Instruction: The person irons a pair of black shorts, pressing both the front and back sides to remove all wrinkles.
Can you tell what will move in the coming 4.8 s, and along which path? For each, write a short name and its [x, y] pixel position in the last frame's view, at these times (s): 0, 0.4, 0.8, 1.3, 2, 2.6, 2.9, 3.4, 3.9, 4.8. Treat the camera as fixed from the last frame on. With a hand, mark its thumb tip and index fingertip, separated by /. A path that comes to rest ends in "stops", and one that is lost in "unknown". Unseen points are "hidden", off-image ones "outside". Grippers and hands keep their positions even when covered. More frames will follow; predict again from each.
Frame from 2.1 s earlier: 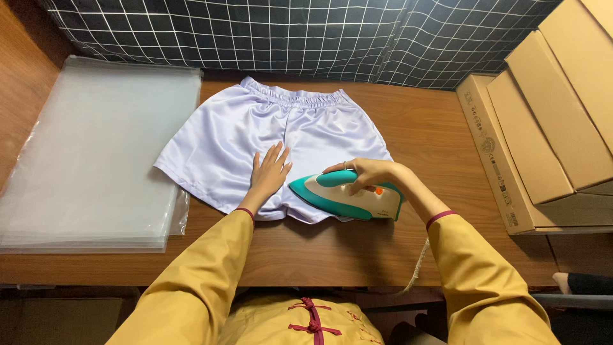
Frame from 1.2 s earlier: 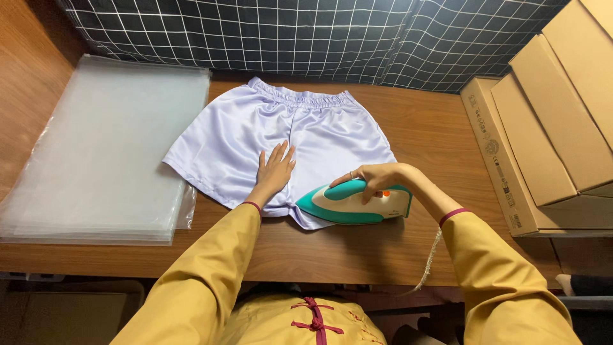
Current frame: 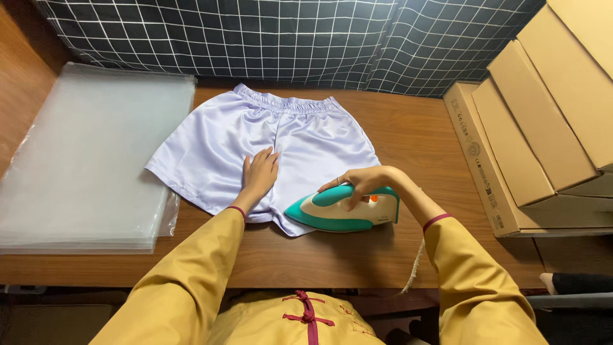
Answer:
teal and white iron: [343, 209] [331, 196] [350, 188] [371, 195] [370, 196] [350, 205] [360, 194] [373, 199] [378, 198] [343, 153]
left hand: [276, 162]/[277, 154] [288, 155]/[282, 147] [290, 158]/[284, 147] [296, 156]/[288, 145] [307, 162]/[296, 147] [312, 156]/[307, 143] [313, 157]/[307, 144] [312, 156]/[306, 143] stops
right hand: [347, 209]/[321, 191] [318, 171]/[314, 155] [340, 164]/[338, 149] [358, 169]/[361, 153] [364, 167]/[368, 154] [346, 177]/[348, 163] [358, 164]/[363, 154] [372, 172]/[377, 161] [372, 168]/[378, 155] [340, 122]/[344, 113]

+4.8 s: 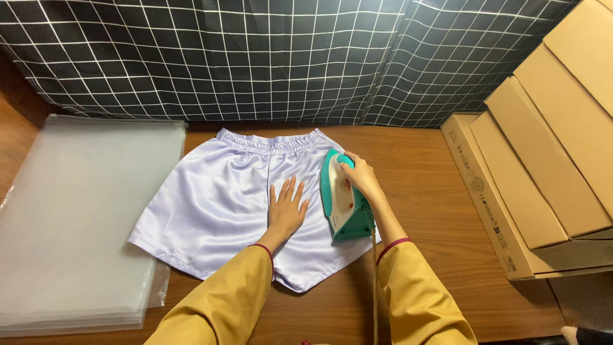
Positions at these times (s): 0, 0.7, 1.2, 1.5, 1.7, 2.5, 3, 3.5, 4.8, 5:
teal and white iron: [345, 196] [351, 220] [312, 216] [304, 201] [305, 203] [311, 205] [309, 231] [299, 203] [318, 203] [319, 203]
left hand: [308, 200]/[302, 184] [290, 191]/[285, 178] [272, 193]/[269, 178] [272, 193]/[270, 179] [271, 193]/[269, 179] [272, 192]/[269, 179] [265, 195]/[265, 179] [267, 199]/[266, 180] [274, 178]/[279, 167] [274, 179]/[278, 168]
right hand: [340, 165]/[343, 154] [342, 200]/[337, 183] [299, 192]/[296, 179] [290, 174]/[293, 161] [292, 175]/[294, 163] [298, 176]/[297, 163] [296, 206]/[293, 190] [284, 176]/[283, 162] [307, 172]/[310, 161] [308, 173]/[312, 161]

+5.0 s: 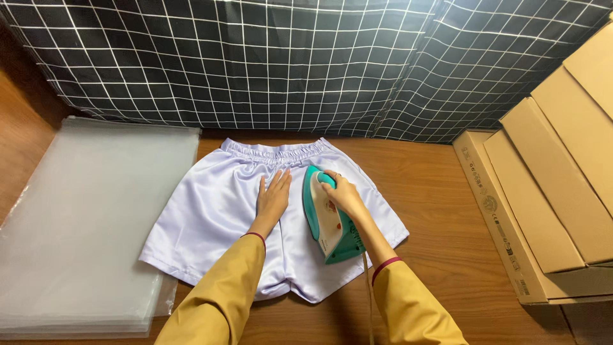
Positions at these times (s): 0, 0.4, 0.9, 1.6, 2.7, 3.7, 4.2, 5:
teal and white iron: [330, 215] [368, 228] [332, 236] [350, 254] [334, 244] [334, 210] [333, 236] [340, 208]
left hand: [286, 189]/[290, 177] [285, 193]/[290, 182] [295, 197]/[294, 183] [299, 194]/[296, 186] [299, 200]/[295, 186] [299, 200]/[294, 185] [294, 200]/[293, 186] [294, 198]/[291, 183]
right hand: [321, 184]/[325, 173] [361, 197]/[366, 183] [321, 203]/[325, 189] [334, 224]/[339, 205] [324, 213]/[330, 199] [325, 180]/[335, 169] [326, 206]/[331, 193] [339, 176]/[346, 168]

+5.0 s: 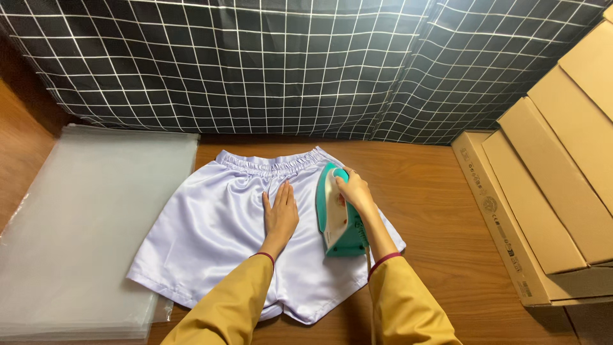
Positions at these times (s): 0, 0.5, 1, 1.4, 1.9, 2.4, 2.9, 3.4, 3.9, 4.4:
teal and white iron: [339, 211] [348, 236] [337, 222] [349, 219] [333, 240] [338, 227] [365, 227] [330, 234] [355, 227] [365, 227]
right hand: [338, 179]/[345, 170] [331, 211]/[337, 193] [326, 195]/[328, 179] [340, 189]/[345, 176] [323, 211]/[326, 192] [326, 202]/[329, 186] [352, 202]/[356, 184] [312, 211]/[315, 193] [344, 203]/[346, 185] [350, 204]/[353, 185]

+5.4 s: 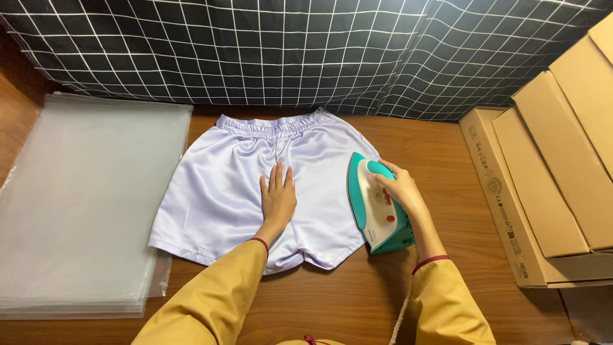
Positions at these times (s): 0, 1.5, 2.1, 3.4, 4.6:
teal and white iron: [377, 204] [380, 211] [317, 183] [290, 230] [227, 220]
lavender satin shorts: [280, 189] [280, 189] [304, 193] [316, 196] [316, 196]
right hand: [370, 179]/[376, 162] [380, 181]/[389, 169] [344, 147]/[338, 152] [324, 214]/[329, 197] [310, 227]/[321, 205]

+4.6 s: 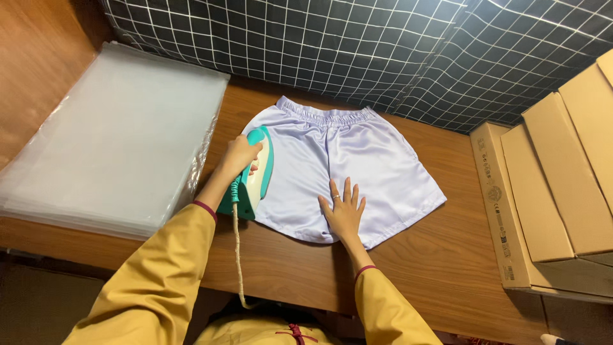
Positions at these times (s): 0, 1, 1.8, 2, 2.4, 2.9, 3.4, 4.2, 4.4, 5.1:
teal and white iron: [248, 174] [276, 190] [251, 179] [281, 195] [286, 198] [267, 195] [235, 184] [295, 186] [289, 179] [247, 177]
left hand: [261, 146]/[251, 147] [291, 166]/[280, 169] [272, 151]/[260, 152] [296, 167]/[286, 170] [301, 174]/[291, 177] [283, 170]/[270, 173] [248, 156]/[239, 159] [315, 159]/[304, 164] [307, 153]/[297, 157] [260, 150]/[250, 152]

